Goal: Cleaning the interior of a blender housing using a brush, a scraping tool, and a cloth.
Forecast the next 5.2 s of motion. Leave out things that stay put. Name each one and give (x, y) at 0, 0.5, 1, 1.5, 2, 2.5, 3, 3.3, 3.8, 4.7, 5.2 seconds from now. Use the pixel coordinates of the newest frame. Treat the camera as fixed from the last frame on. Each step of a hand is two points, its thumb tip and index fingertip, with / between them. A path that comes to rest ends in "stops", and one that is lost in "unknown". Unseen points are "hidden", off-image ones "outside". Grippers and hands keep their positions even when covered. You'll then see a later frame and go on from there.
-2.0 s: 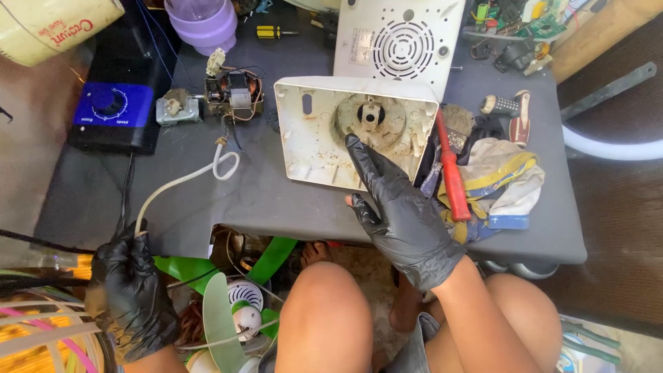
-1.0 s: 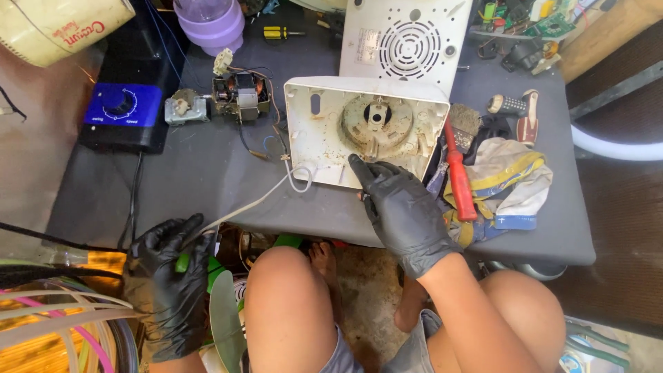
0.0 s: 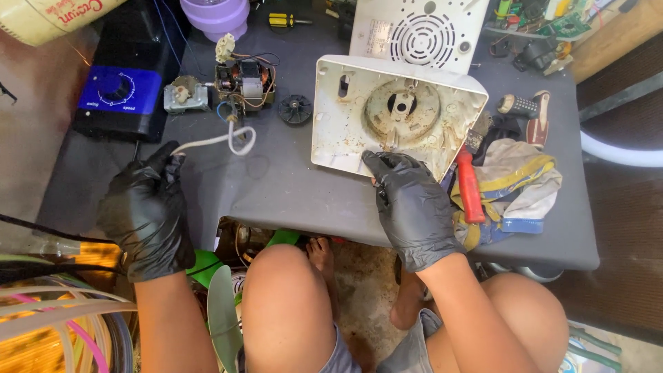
grey power cord: (202, 143) (184, 113) (184, 89) (228, 159) (197, 203) (188, 193) (207, 193) stops
paintbrush with red-tipped handle: (476, 135) (476, 135) (476, 135) (476, 135) (476, 135) (476, 135) (476, 135) (476, 135) (476, 135) (476, 135) (472, 148)
red-handled screwdriver: (468, 183) (468, 183) (468, 183) (468, 183) (468, 183) (468, 183) (468, 183) (468, 183) (481, 157) (484, 158) (518, 150)
white, yellow and blue cloth: (516, 186) (516, 186) (516, 186) (516, 186) (516, 186) (516, 186) (516, 186) (516, 186) (527, 177) (524, 186) (524, 186)
left hand: (178, 158)/(174, 142) (179, 135)/(168, 127) (172, 108)/(172, 114) (247, 154)/(214, 107) (294, 153)/(288, 116) (291, 134)/(281, 110) (299, 154)/(288, 144) (341, 176)/(330, 174) (378, 134)/(369, 137) (420, 184)/(414, 185) (453, 204)/(434, 222)
right hand: (383, 185)/(368, 155) (393, 196)/(368, 154) (388, 192)/(368, 155) (371, 195)/(368, 158) (387, 193)/(380, 160) (384, 188)/(377, 157) (385, 195)/(375, 164) (380, 200)/(372, 167) (470, 188)/(470, 173) (474, 198)/(494, 179) (510, 202)/(535, 160)

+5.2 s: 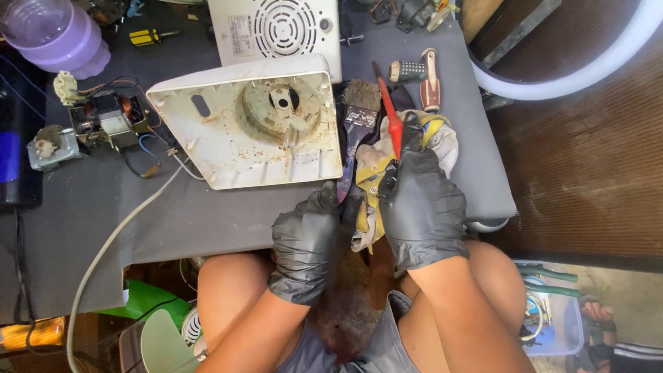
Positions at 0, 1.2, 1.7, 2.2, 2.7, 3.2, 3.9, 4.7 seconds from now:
white plastic blender housing: (254, 122) (254, 122) (251, 119) (269, 129) (275, 122) (285, 124) (289, 129) (285, 134)
paintbrush with red-tipped handle: (355, 130) (402, 106) (353, 118) (353, 117) (304, 153) (264, 170) (276, 153) (274, 169)
red-handled screwdriver: (394, 122) (353, 159) stops
left hand: (346, 194)/(336, 216) (254, 186)/(261, 194) (195, 147)/(149, 130) (237, 152)/(201, 127) (223, 154)/(215, 132) (220, 157)/(213, 137) (219, 148)/(210, 132) (222, 150)/(206, 129)
right hand: (403, 176)/(415, 127) (403, 148)/(402, 110) (321, 155)/(339, 136) (323, 148)/(335, 132) (317, 200)/(316, 150) (299, 215)/(307, 212) (304, 222)/(300, 200) (314, 223)/(314, 215)

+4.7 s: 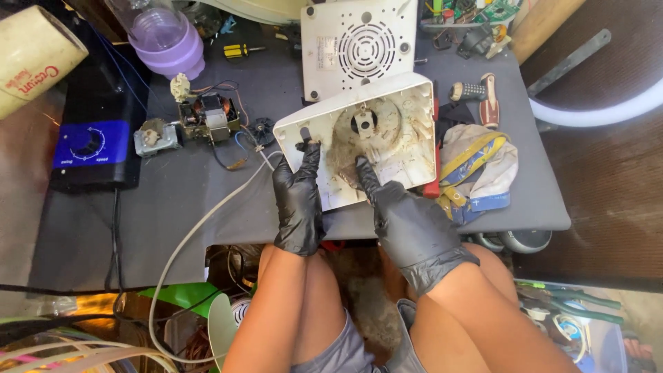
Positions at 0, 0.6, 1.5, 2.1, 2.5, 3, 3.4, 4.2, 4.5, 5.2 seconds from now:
white plastic blender housing: (360, 139) (364, 149) (355, 151) (353, 152) (354, 151) (354, 152) (347, 154) (351, 154) (353, 159) (357, 154)
paintbrush with red-tipped handle: (348, 169) (355, 153) (344, 162) (368, 179) (379, 161) (369, 204) (403, 189) (399, 171) (395, 170) (391, 158)
left hand: (314, 147)/(297, 129) (332, 155)/(307, 142) (332, 159)/(316, 153) (321, 160)/(307, 146) (310, 159)/(297, 140) (309, 159)/(297, 143) (301, 156)/(293, 140) (305, 156)/(297, 143) (310, 162)/(301, 147) (309, 161)/(307, 152)
right hand: (387, 217)/(385, 210) (373, 189)/(373, 180) (369, 180)/(357, 174) (392, 205)/(382, 159) (400, 201)/(397, 167) (349, 207)/(349, 185) (389, 184)/(384, 171) (356, 165)/(358, 172) (372, 168)/(369, 166) (371, 155)/(385, 132)

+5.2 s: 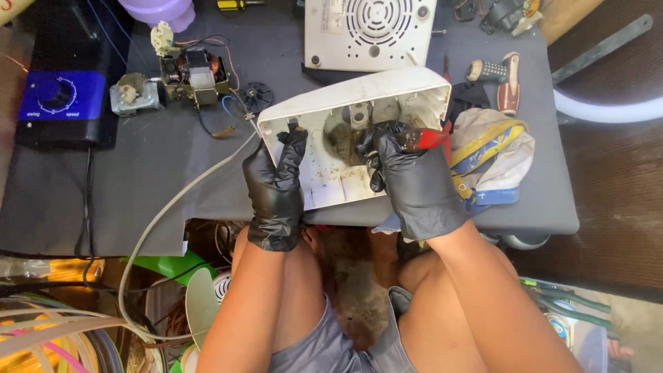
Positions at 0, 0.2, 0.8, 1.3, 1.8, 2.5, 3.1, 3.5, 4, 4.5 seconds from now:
white plastic blender housing: (356, 133) (366, 133) (381, 128) (385, 123) (382, 126) (371, 119) (363, 124) (358, 133) (356, 126) (357, 127)
paintbrush with red-tipped handle: (394, 140) (415, 150) (409, 158) (424, 189) (411, 163) (395, 166) (361, 172) (402, 188) (410, 186) (416, 193)
left hand: (301, 136)/(299, 126) (302, 135)/(309, 133) (315, 148)/(306, 137) (314, 144)/(306, 130) (314, 138)/(305, 127) (308, 134)/(310, 124) (309, 124)/(306, 116) (311, 130)/(303, 123) (320, 139)/(304, 122) (314, 137)/(301, 117)
right hand: (373, 135)/(390, 110) (363, 146)/(372, 132) (373, 148)/(364, 139) (394, 158)/(390, 150) (361, 157)/(363, 150) (379, 151)/(368, 141) (341, 173)/(346, 167) (364, 160)/(367, 153) (390, 172)/(383, 157) (393, 176)/(385, 158)

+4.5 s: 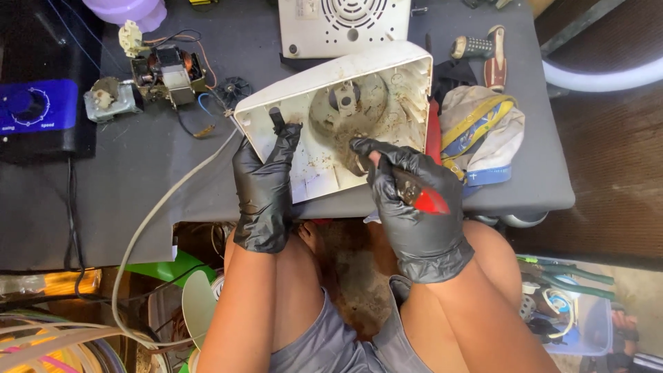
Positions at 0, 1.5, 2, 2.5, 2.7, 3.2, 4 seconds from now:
paintbrush with red-tipped handle: (399, 180) (355, 194) (348, 189) (356, 193) (355, 195) (346, 195) (359, 190)
left hand: (294, 130)/(280, 110) (293, 130)/(283, 113) (293, 130)/(283, 112) (279, 123)/(275, 106) stops
right hand: (374, 164)/(365, 146) (333, 182)/(325, 159) (325, 187)/(323, 157) (340, 181)/(327, 168) (347, 187)/(337, 171) (340, 198)/(334, 181) (348, 179)/(344, 172)

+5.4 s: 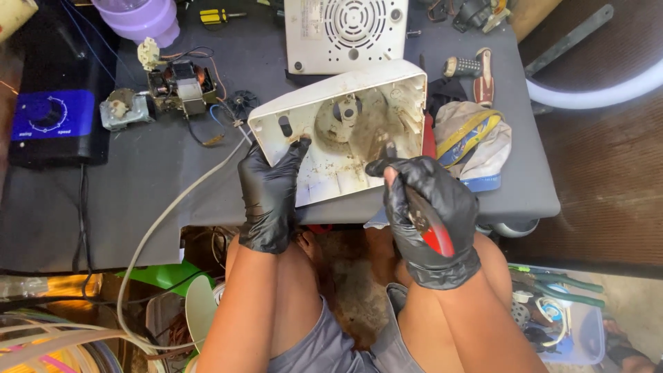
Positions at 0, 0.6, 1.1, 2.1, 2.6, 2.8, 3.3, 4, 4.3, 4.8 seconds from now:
paintbrush with red-tipped handle: (406, 192) (392, 188) (387, 160) (421, 148) (417, 147) (422, 151) (409, 155) (397, 162) (430, 168) (432, 179)
right hand: (378, 189)/(388, 172) (373, 188)/(377, 173) (373, 183)/(378, 163) (397, 121)/(389, 116) (404, 125)/(395, 131) (404, 126)/(392, 129) (379, 143)/(398, 129) (374, 165)/(386, 146) (374, 175)/(384, 156) (391, 164)/(396, 148)

